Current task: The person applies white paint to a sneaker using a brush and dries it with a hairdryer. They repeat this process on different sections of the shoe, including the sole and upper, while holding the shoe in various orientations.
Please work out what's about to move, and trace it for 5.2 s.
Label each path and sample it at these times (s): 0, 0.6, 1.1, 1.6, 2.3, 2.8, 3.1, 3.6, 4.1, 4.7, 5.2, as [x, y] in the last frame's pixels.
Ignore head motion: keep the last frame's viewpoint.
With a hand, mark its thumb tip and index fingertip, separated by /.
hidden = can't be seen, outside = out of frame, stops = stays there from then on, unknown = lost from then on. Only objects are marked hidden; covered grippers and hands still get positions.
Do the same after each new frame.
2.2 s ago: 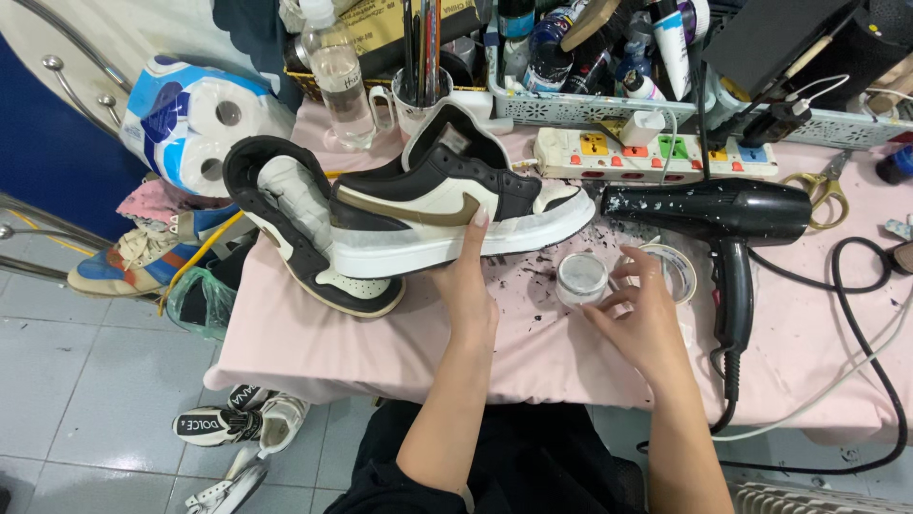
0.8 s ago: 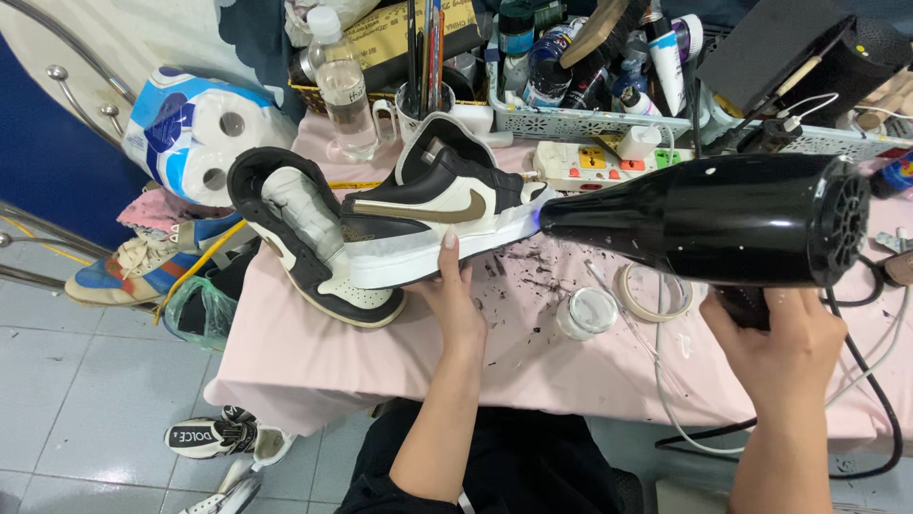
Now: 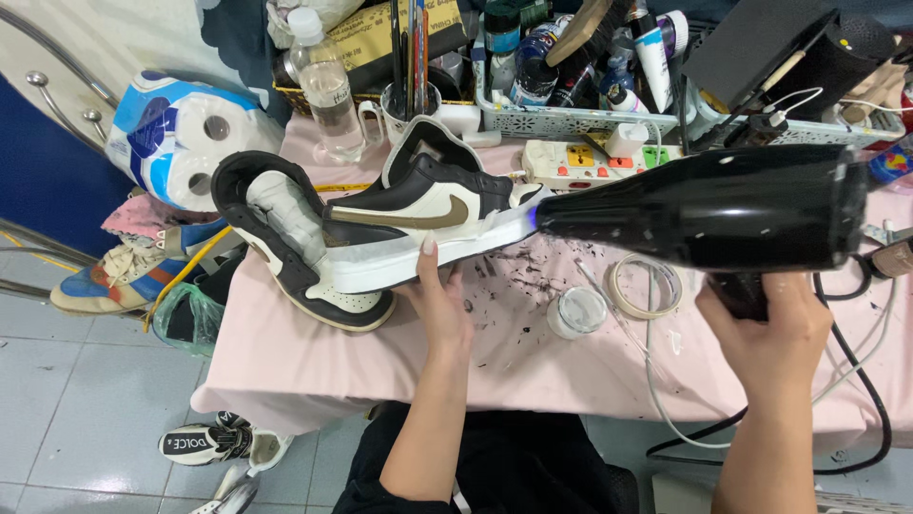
black and white sneaker with white taped sole: [425, 218] [424, 220] [430, 218] [438, 211] [503, 238] [533, 219] [533, 210] [514, 203] [496, 218] [533, 136] [534, 147]
black hairdryer: [720, 211] [711, 233] [758, 204] [746, 208] [732, 219] stops
thin clear-handled paintbrush: [613, 310] [613, 310] [613, 310] [613, 310] [613, 310] [613, 310] [613, 310] [613, 310] [613, 310] [631, 303] [647, 297]
small jar of white paint: [576, 313] [576, 313] [576, 313] [576, 313] [576, 313] [576, 313] [576, 313] [576, 313] [576, 313] [576, 250] [573, 241]
left hand: [431, 247]/[381, 254] [426, 252]/[386, 252] [424, 254]/[385, 248] [400, 255]/[418, 234] [442, 219]/[486, 208] [523, 184]/[532, 177] [514, 171]/[517, 164] [486, 170]/[461, 144] [463, 147]/[498, 153] [492, 88]/[513, 103] [506, 94]/[488, 118]
right hand: [707, 285]/[742, 259] [702, 294]/[730, 278] [739, 276]/[772, 256] [729, 271]/[740, 270] [625, 256]/[611, 192] [568, 175]/[577, 154] [556, 174]/[583, 111] [517, 158]/[545, 124] [567, 130]/[565, 105] [578, 279]/[604, 222] [625, 328]/[650, 310]

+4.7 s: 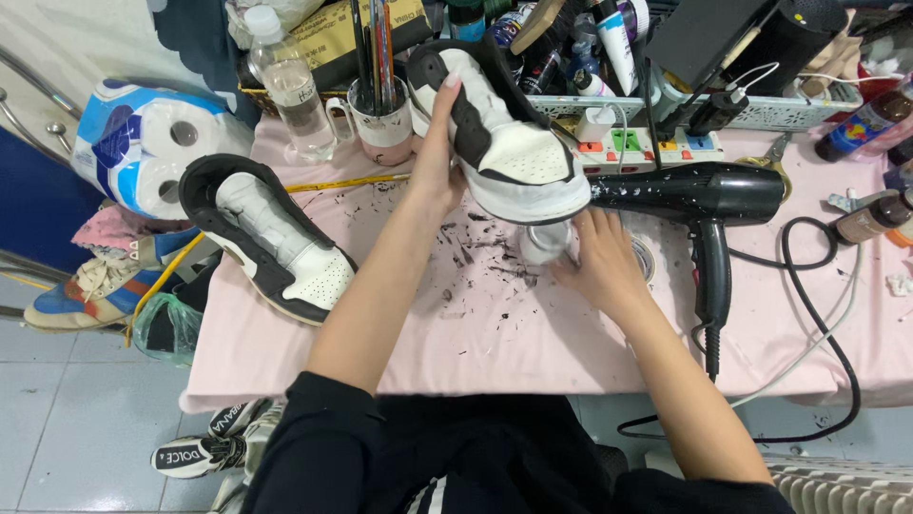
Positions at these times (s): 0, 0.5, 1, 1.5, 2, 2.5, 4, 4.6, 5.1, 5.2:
black and white sneaker with white taped sole: [496, 131] [500, 141] [502, 145] [501, 146] [504, 129] [505, 133] [355, 55] [376, 60] stops
thin clear-handled paintbrush: [607, 288] [620, 280] [625, 289] [631, 243] [614, 194] [612, 195] [631, 195] [593, 202] [706, 163] [701, 165]
small jar of white paint: [545, 240] [531, 204] stops
left hand: [449, 87]/[476, 100] [466, 91]/[454, 116] [468, 91]/[481, 108] [462, 94]/[456, 114] [468, 79]/[421, 114] [473, 77]/[427, 111] [326, 41]/[243, 72] [334, 40]/[267, 77] [325, 38]/[262, 82] [321, 37]/[260, 88]
right hand: [552, 268]/[573, 211] [601, 312]/[623, 293] [627, 318]/[625, 298] [637, 224]/[630, 224] [584, 207]/[579, 192] [588, 207]/[586, 199] [616, 187]/[607, 205] [571, 204]/[567, 214] [715, 155]/[722, 165] [739, 151]/[739, 153]

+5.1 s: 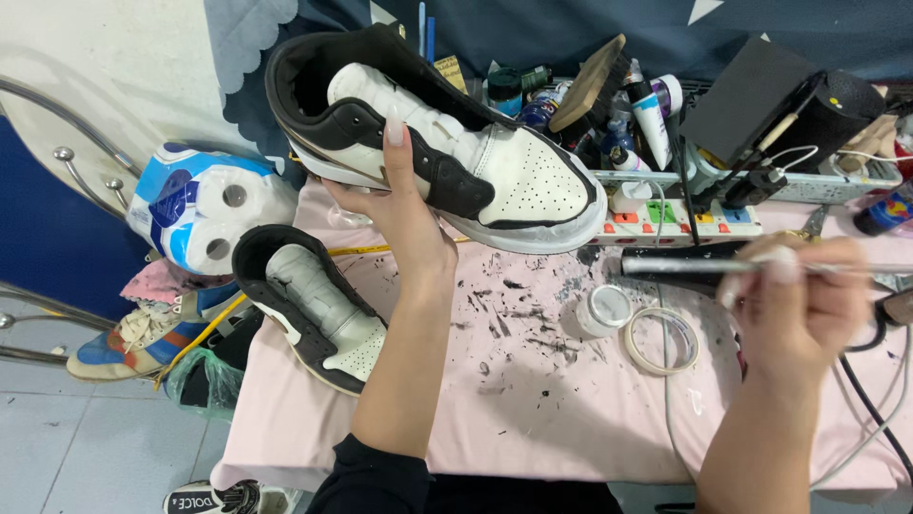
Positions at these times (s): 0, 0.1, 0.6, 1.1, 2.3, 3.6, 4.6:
black and white sneaker with white taped sole: [435, 146] [433, 143] [422, 141] [430, 139] [440, 144] [441, 145] [528, 232]
thin clear-handled paintbrush: [770, 267] [774, 280] [711, 288] [704, 290] [766, 263] [737, 309] [811, 374]
left hand: [397, 135]/[322, 160] [393, 134]/[320, 165] [392, 138]/[318, 188] [393, 134]/[324, 185] [390, 134]/[334, 171] [385, 135]/[336, 156] [492, 186]/[518, 182]
right hand: [780, 260]/[787, 271] [818, 271]/[818, 272] [645, 260]/[678, 259] [641, 260]/[669, 260] [810, 242]/[810, 256] [731, 274]/[758, 276] [787, 337]/[789, 353]

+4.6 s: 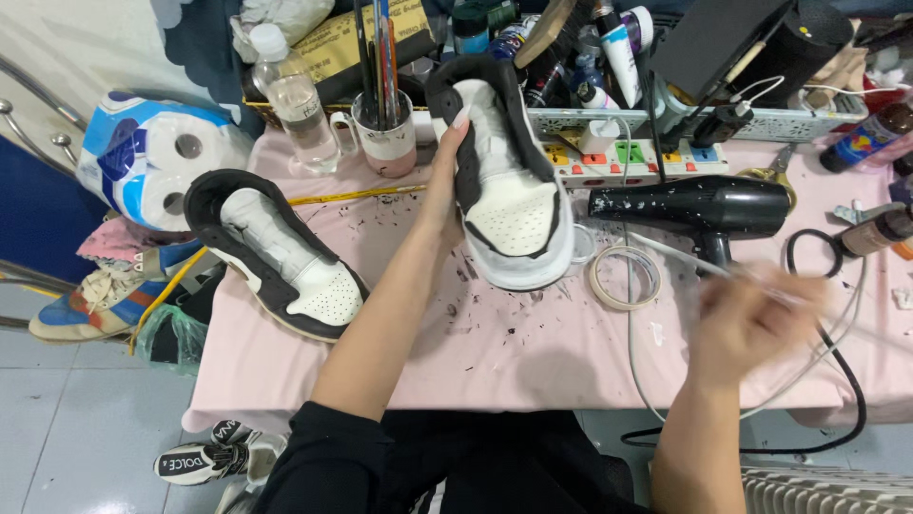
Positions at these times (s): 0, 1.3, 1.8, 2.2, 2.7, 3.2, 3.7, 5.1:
black and white sneaker with white taped sole: [499, 174] [489, 203] [481, 195] [483, 195] [483, 193] [485, 193] [485, 194] [491, 203]
thin clear-handled paintbrush: [770, 290] [660, 237] [663, 325] [669, 327] [633, 375] [662, 347] [622, 357] [654, 375]
left hand: [458, 125]/[488, 124] [455, 155]/[478, 155] [449, 155]/[441, 164] [448, 156]/[437, 162] [452, 158]/[423, 166] [451, 158]/[429, 160] [451, 160]/[430, 161] [453, 163]/[494, 167]
right hand: [748, 256]/[751, 273] [618, 228]/[635, 241] [626, 291]/[639, 306] [657, 299]/[672, 311] [606, 319]/[620, 331] [626, 304]/[635, 316] [586, 315]/[588, 325] [628, 333]/[635, 338]

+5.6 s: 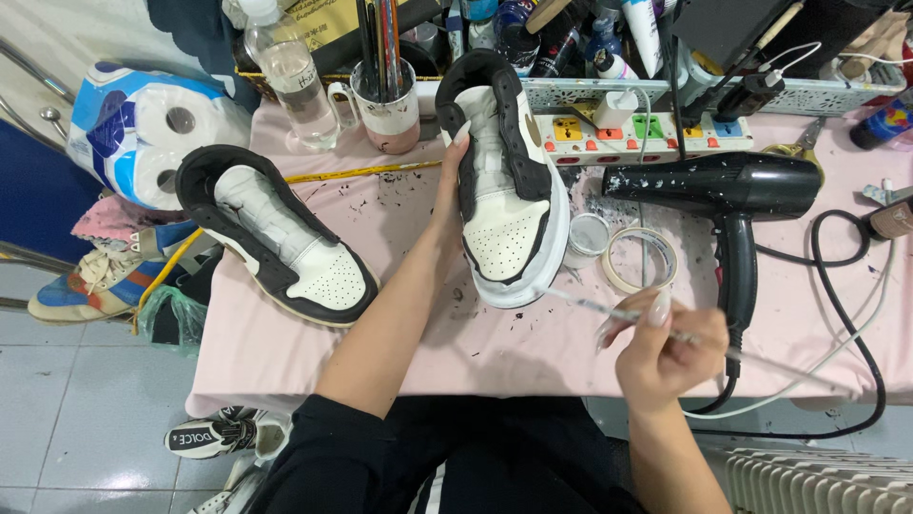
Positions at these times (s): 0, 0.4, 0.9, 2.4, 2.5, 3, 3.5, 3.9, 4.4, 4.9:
black and white sneaker with white taped sole: [504, 180] [502, 181] [504, 187] [510, 202] [512, 205] [517, 209] hidden hidden hidden hidden
thin clear-handled paintbrush: [699, 340] [652, 388] [692, 306] [706, 311] [716, 310] [660, 355] [665, 384] [737, 303] [674, 339] [723, 253]
left hand: [461, 137]/[508, 140] [460, 140]/[508, 139] [459, 142]/[513, 138] [466, 151]/[517, 137] [468, 152]/[517, 139] [471, 156]/[523, 146] unknown
right hand: [660, 303]/[666, 317] [622, 330]/[633, 335] [659, 277]/[665, 293] [660, 280]/[669, 294] [672, 271]/[679, 280] [644, 334]/[648, 335] [630, 323]/[639, 331] [692, 267]/[700, 278] [658, 318]/[677, 317] [705, 239]/[726, 245]

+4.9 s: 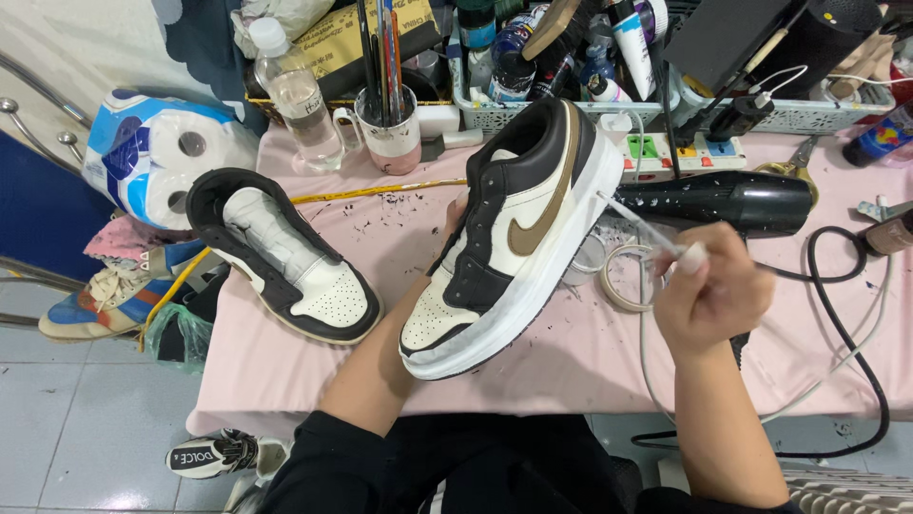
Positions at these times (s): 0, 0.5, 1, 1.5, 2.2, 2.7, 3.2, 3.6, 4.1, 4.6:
black and white sneaker with white taped sole: hidden hidden hidden hidden [497, 229] [507, 223] [516, 190] [402, 224] [363, 253] [368, 262]
black hairdryer: [716, 204] [716, 204] [727, 209] [767, 192] [793, 233] [790, 291] [861, 309] [816, 336] [746, 347] [743, 343]
thin clear-handled paintbrush: [706, 266] [783, 279] [592, 329] stops
right hand: [688, 252]/[709, 258] [739, 247]/[754, 249] [700, 260]/[722, 248] [745, 274]/[756, 268] [763, 305]/[795, 295] [755, 343]/[799, 327] [851, 373]/[876, 371] [772, 371]/[830, 353] [691, 359]/[752, 336] [689, 352]/[770, 336]

